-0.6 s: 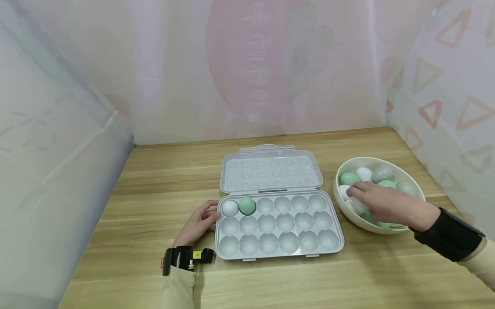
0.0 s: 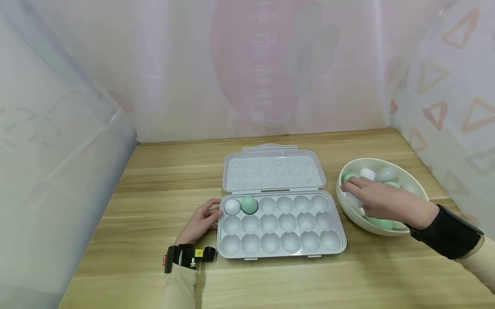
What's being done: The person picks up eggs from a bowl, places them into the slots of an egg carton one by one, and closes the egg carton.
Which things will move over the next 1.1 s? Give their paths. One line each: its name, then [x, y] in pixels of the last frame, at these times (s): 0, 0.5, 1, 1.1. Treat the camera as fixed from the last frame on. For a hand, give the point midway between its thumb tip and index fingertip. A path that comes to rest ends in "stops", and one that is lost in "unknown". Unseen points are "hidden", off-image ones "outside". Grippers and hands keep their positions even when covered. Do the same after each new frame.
white egg: [354, 199] [340, 194] [324, 192] [320, 192]
right hand: [348, 196] [334, 193] [319, 191] [315, 191]

